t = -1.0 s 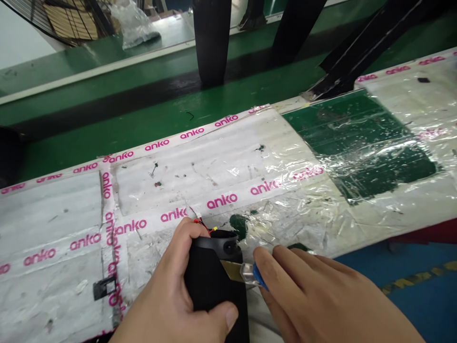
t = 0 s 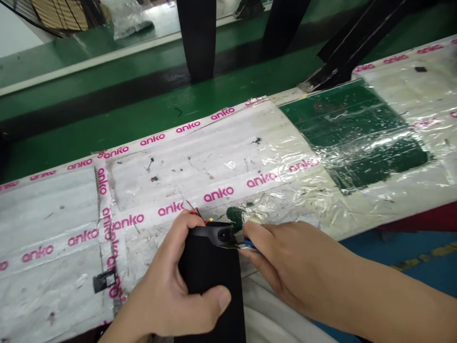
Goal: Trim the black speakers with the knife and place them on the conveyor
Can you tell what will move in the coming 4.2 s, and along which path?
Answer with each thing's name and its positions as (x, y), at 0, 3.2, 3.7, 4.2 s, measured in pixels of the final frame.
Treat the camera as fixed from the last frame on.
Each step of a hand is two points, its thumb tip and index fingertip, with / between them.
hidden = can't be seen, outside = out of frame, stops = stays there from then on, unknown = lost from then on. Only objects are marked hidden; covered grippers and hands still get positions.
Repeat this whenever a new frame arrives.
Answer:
blue utility knife: (247, 245) hidden hidden (280, 262)
black speaker: (199, 36) (117, 40) (204, 277) (223, 279)
left hand: (218, 288)/(208, 235) (133, 55)/(113, 37) (212, 292)/(193, 245) (225, 268)/(208, 222)

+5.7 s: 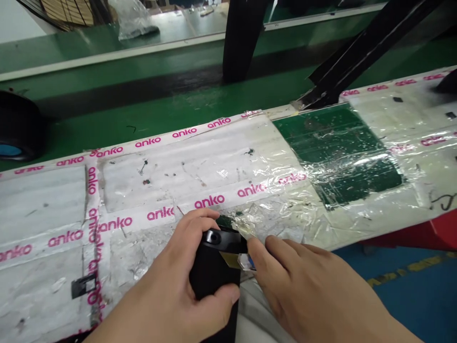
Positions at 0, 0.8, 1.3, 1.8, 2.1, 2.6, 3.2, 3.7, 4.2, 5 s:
blue utility knife: (248, 262) (300, 254) (280, 261) (265, 287) (238, 283) (232, 276) (235, 278) (233, 277) (236, 262) (256, 275)
black speaker: (216, 284) (210, 313) (226, 305) (215, 318) (199, 312) (203, 298) (204, 295) (203, 294) (202, 292) (201, 300)
left hand: (221, 282)/(222, 229) (228, 276)/(221, 243) (219, 297)/(208, 223) (239, 314)/(208, 266) (212, 296)/(195, 268) (211, 289)/(198, 267) (216, 287)/(201, 264) (213, 288)/(199, 265) (209, 293)/(202, 264) (199, 293)/(190, 213)
right hand: (283, 270)/(248, 250) (300, 263)/(294, 275) (247, 265)/(252, 244) (242, 272)/(243, 261) (239, 292)/(227, 268) (247, 279)/(227, 258) (247, 287)/(229, 258) (248, 285)/(228, 259) (254, 262)/(242, 273) (218, 298)/(232, 257)

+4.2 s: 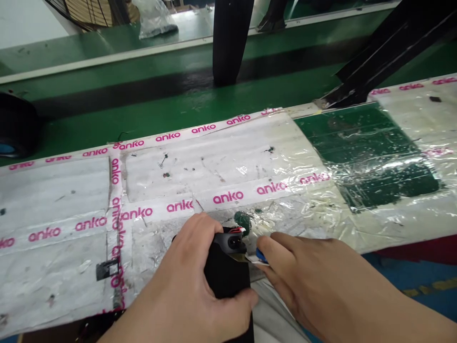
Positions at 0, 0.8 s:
blue utility knife: (258, 257) (285, 270)
left hand: (234, 284)/(228, 255) (225, 283)/(216, 204)
right hand: (277, 259)/(266, 268) (247, 288)/(254, 252)

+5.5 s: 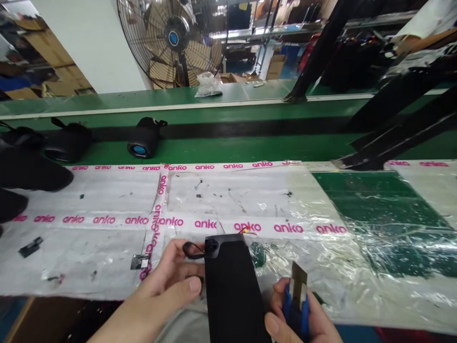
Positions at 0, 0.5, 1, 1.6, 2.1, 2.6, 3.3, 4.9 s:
blue utility knife: hidden hidden hidden (248, 300) (268, 296) (265, 302) (271, 309) hidden
black speaker: (233, 291) (213, 293) (230, 306) (204, 299) (230, 309) (235, 308) (239, 308) (236, 312)
left hand: (197, 270)/(197, 247) (234, 289)/(209, 232) (226, 298)/(221, 235) (227, 288)/(217, 243) (243, 318)/(249, 265) (248, 316)/(253, 272) (246, 312)/(255, 274) (246, 307)/(249, 277)

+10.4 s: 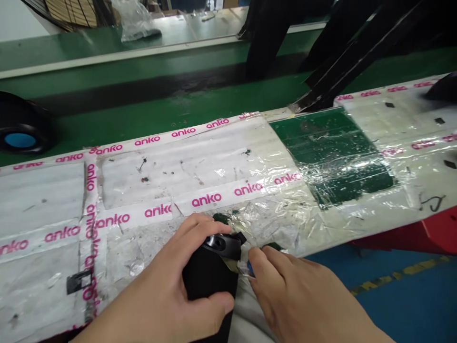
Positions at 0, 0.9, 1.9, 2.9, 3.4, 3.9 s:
blue utility knife: (248, 269) (273, 307) (235, 268) (229, 267) (229, 264) (229, 262)
black speaker: (211, 286) (213, 326) (175, 290) (192, 281) (196, 274) (193, 273)
left hand: (219, 291)/(237, 236) (226, 320)/(241, 264) (173, 292)/(167, 236) (207, 309)/(199, 256) (217, 297)/(207, 256) (213, 304)/(203, 259)
right hand: (276, 277)/(249, 269) (277, 307)/(274, 329) (197, 316)/(219, 275) (236, 273)/(220, 245) unknown

